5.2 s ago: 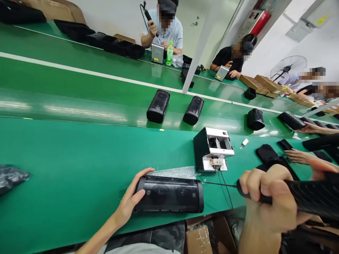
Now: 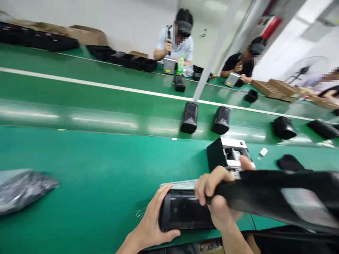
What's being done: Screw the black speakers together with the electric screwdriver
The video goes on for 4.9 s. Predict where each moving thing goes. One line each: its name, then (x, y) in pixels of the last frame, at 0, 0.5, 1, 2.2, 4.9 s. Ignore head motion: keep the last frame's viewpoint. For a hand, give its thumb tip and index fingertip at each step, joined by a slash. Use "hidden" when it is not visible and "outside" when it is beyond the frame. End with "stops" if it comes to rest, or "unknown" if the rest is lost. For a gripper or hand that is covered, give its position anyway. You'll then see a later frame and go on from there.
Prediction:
black electric screwdriver: hidden outside (294, 204) outside outside
black speaker with mesh grille: (188, 210) (190, 209) (195, 208) (192, 208) (182, 197)
left hand: (179, 230)/(170, 186) (172, 216)/(166, 185) (179, 228)/(166, 182) (174, 215)/(167, 184) (166, 204)/(161, 180)

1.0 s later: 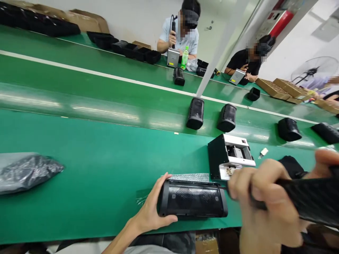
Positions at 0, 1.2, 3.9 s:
black electric screwdriver: (297, 196) outside outside
black speaker with mesh grille: (193, 200) (190, 199) (180, 188)
left hand: (176, 217)/(166, 174) (172, 205)/(166, 176) (165, 195)/(161, 172)
right hand: (263, 181)/(291, 162) (310, 163)/outside outside

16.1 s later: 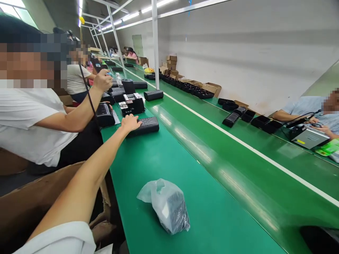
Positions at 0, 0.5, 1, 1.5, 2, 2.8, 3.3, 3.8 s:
black speaker with mesh grille: (142, 126) (174, 169) outside hidden hidden hidden hidden hidden

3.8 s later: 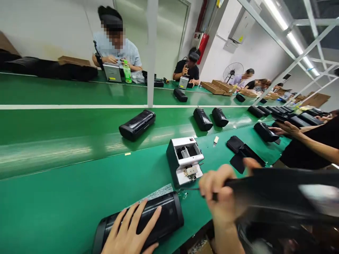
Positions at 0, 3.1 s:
black electric screwdriver: (270, 194) (203, 185)
left hand: (162, 234)/(161, 203) (110, 242)/(115, 208)
right hand: (215, 175)/(235, 156) (179, 175)/(193, 161)

